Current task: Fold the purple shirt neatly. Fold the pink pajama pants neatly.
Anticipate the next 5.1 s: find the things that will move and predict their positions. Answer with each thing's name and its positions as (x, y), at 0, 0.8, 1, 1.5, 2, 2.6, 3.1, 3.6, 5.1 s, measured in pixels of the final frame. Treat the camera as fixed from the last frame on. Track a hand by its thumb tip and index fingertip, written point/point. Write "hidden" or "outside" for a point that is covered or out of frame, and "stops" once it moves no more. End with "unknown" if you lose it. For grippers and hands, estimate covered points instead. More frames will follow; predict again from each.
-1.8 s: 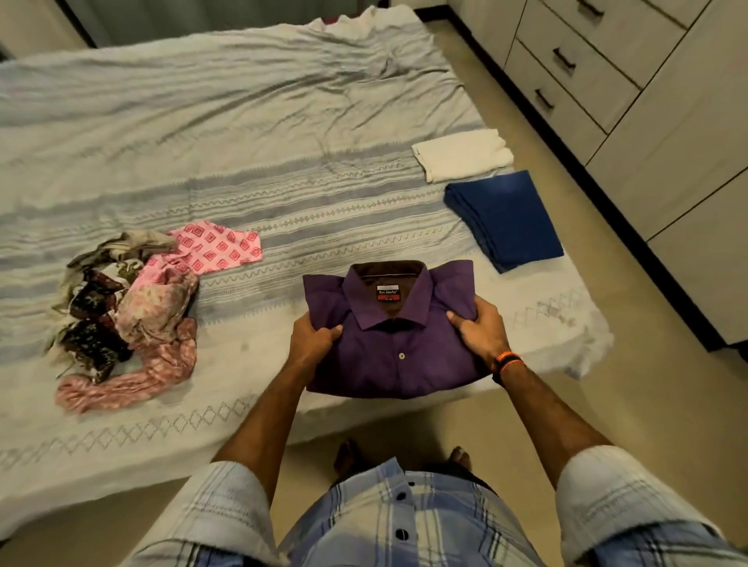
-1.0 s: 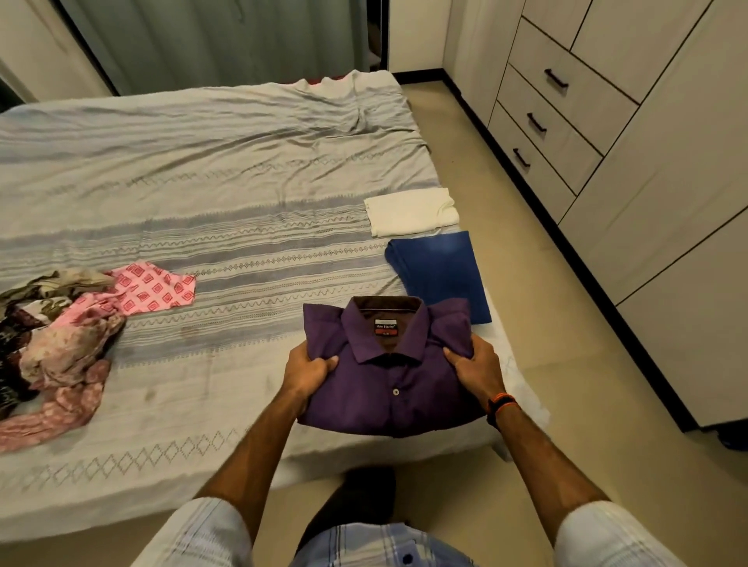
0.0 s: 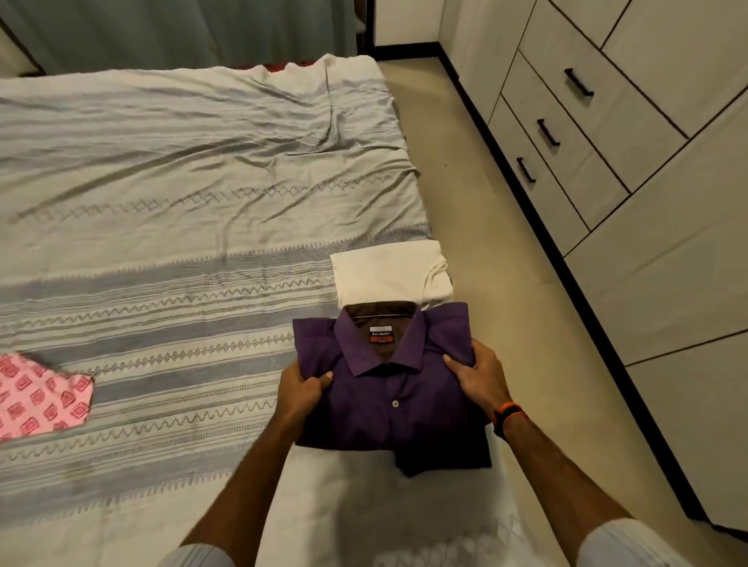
purple collared shirt: (388, 380) (389, 287) (388, 297) (387, 282) (386, 276) stops
left hand: (330, 375)/(318, 361) (347, 271)/(339, 264) (350, 293)/(336, 289) (358, 303)/(330, 292) (338, 404)/(308, 384) outside outside outside outside
right hand: (443, 357)/(449, 342) (429, 252)/(435, 247) (432, 274)/(448, 270) (423, 288)/(435, 268) (405, 373)/(411, 350) outside outside outside outside

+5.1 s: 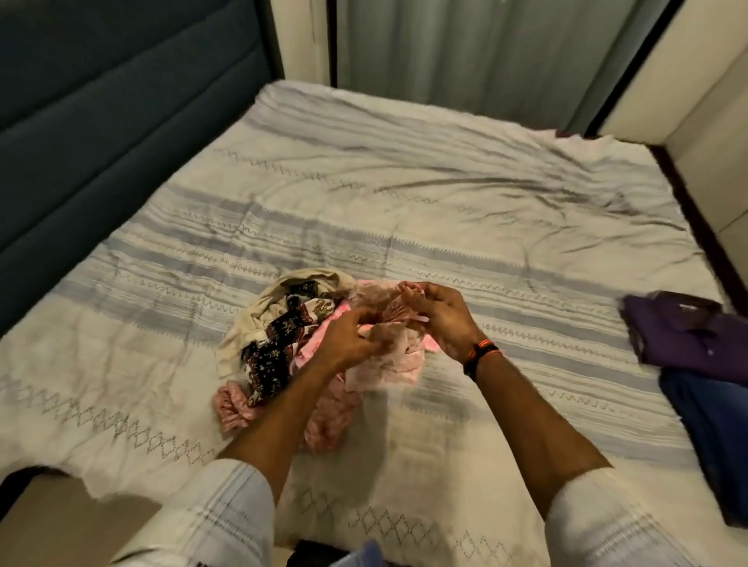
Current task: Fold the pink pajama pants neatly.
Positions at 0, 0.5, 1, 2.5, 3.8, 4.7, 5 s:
light pink floral pajama shorts: (388, 345) (487, 410) (596, 380) (541, 283) (543, 323) (553, 346) (572, 332)
dusty pink patterned pajama pants: (321, 419) (436, 456) (594, 511) (744, 490) stops
left hand: (395, 348)/(385, 316) (518, 346)/(502, 333) (645, 261)/(646, 245) (556, 285)/(526, 256) (546, 287)/(523, 264) (576, 318)/(566, 284) (560, 284)/(527, 268)
right hand: (402, 295)/(397, 291) (565, 306)/(544, 290) (642, 303)/(636, 285) (592, 222)/(598, 230) (611, 246)/(617, 250) (633, 286)/(630, 255) (670, 257)/(669, 250)

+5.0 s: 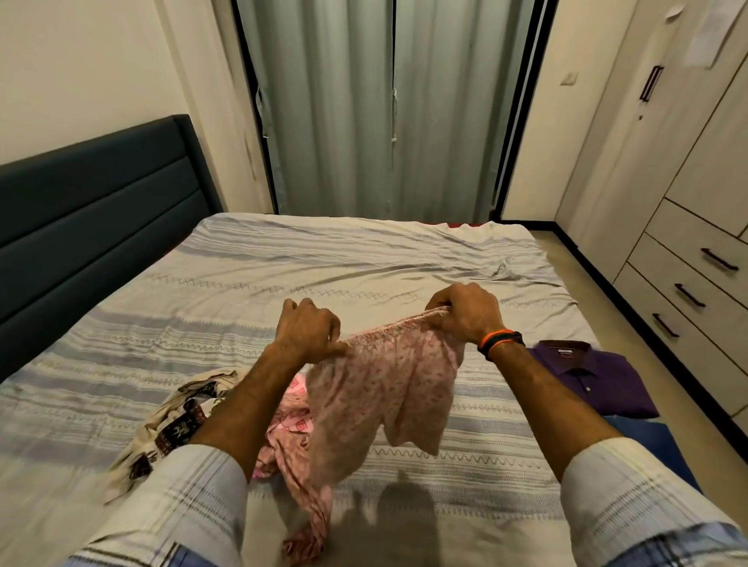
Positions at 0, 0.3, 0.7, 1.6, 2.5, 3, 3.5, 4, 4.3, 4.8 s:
light pink floral pajama shorts: (383, 386) (401, 375) (408, 363) (411, 378) (397, 383) (417, 381) (413, 403) (438, 404) (441, 441) (448, 340)
left hand: (354, 346)/(329, 338) (343, 337)/(335, 332) (349, 312)/(330, 316) (353, 328)/(362, 330) (416, 373)/(416, 341) (393, 344)/(365, 325) (412, 347)/(394, 342) (405, 385)/(383, 388) (406, 379)/(400, 380) (416, 344)/(409, 336)
right hand: (423, 313)/(427, 307) (445, 302)/(451, 297) (468, 307)/(482, 301) (477, 315)/(469, 321) (411, 339)/(399, 331) (430, 330)/(420, 318) (461, 343)/(471, 348) (475, 369)/(477, 383) (472, 357)/(476, 374) (481, 332)/(483, 337)

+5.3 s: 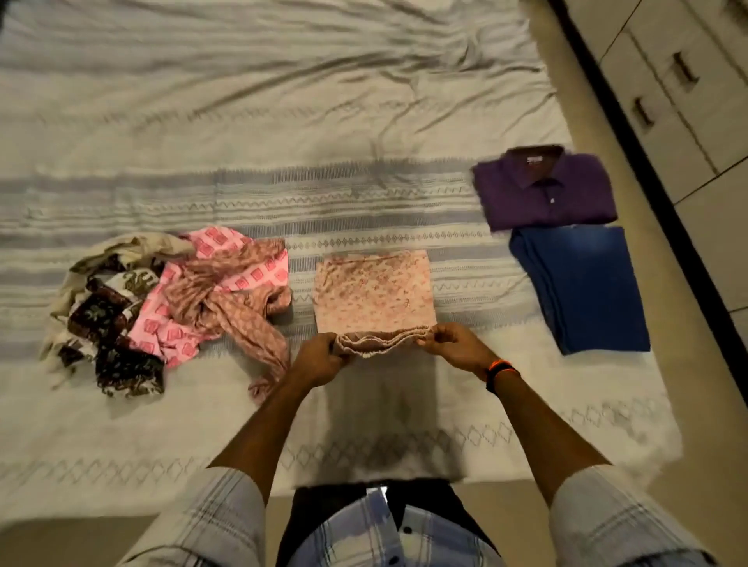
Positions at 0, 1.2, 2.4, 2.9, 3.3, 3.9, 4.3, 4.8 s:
light pink floral pajama shorts: (375, 302) (382, 350) (398, 363) (473, 389) (549, 437) (580, 406) (578, 406) (593, 390)
left hand: (357, 359)/(345, 354) (347, 350)/(322, 344) (360, 360)/(339, 337) (454, 397)/(430, 361) (554, 447)/(521, 409) (581, 430)/(548, 400) (597, 442)/(557, 417) (558, 449)/(527, 425)
right hand: (417, 344)/(431, 355) (413, 338)/(429, 331) (420, 351)/(433, 341) (537, 396)/(540, 384) (643, 441)/(635, 422) (693, 424)/(689, 407) (672, 443)/(669, 425) (629, 444)/(626, 424)

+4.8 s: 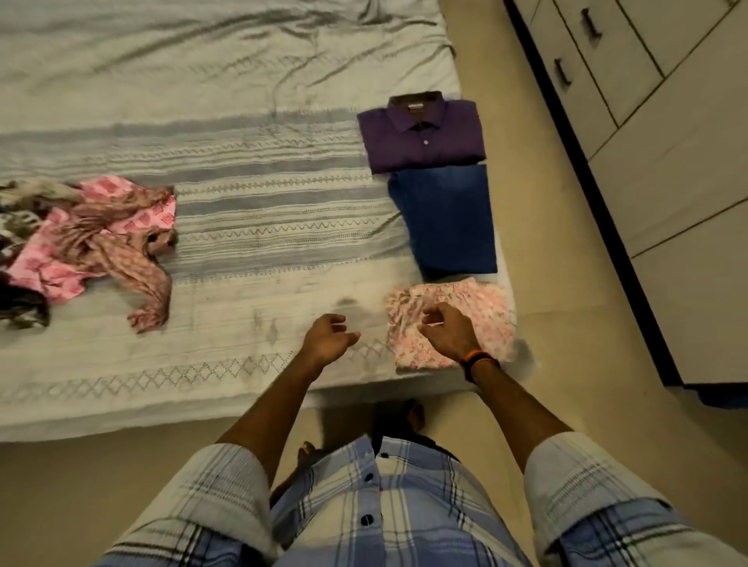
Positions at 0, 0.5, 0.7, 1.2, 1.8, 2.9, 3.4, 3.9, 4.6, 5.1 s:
dusty pink patterned pajama pants: (119, 248) (119, 248) (119, 248) (119, 248) (119, 248) (74, 221) (38, 178) (10, 184) (74, 190) (115, 213)
left hand: (358, 334)/(344, 321) (188, 360)/(180, 349) (144, 356)/(138, 349) (83, 328)/(81, 326) (93, 276)/(94, 274) (52, 243)/(79, 244) outside outside outside outside
right hand: (420, 327)/(425, 314) (249, 339)/(257, 324) (202, 324)/(209, 311) (137, 289)/(142, 281) (121, 256)/(130, 252) (30, 192)/(34, 194) outside outside outside outside/(12, 77)

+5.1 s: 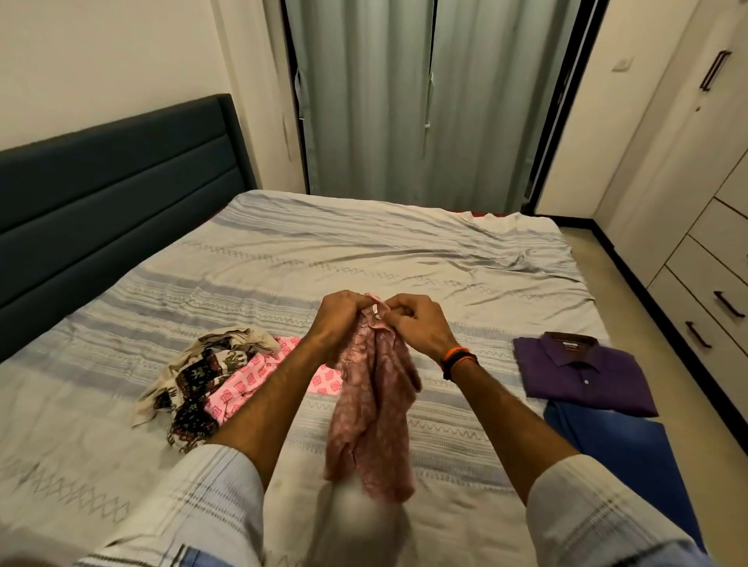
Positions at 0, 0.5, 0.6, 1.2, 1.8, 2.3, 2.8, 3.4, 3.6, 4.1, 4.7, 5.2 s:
dusty pink patterned pajama pants: (374, 403) (383, 384) (381, 377) (363, 365) (385, 319) (381, 360) (377, 359) (374, 365) (380, 352) (380, 350) (397, 336) (400, 377)
left hand: (370, 302)/(370, 307) (384, 285)/(367, 279) (373, 310)/(363, 282) (335, 289)/(323, 281) (332, 252)/(335, 252) (359, 270)/(347, 277) (388, 285)/(399, 277) (385, 304)/(404, 288) (379, 285)/(355, 268) (390, 265)/(380, 258) (382, 282)/(376, 290) (397, 279)/(385, 286)
right hand: (377, 309)/(380, 312) (394, 310)/(394, 312) (400, 291)/(398, 295) (420, 288)/(434, 285) (449, 253)/(445, 246) (424, 268)/(430, 281) (395, 279)/(396, 288) (400, 286)/(398, 288) (403, 279)/(401, 272) (420, 259)/(430, 261) (436, 265)/(436, 284) (446, 264)/(452, 286)

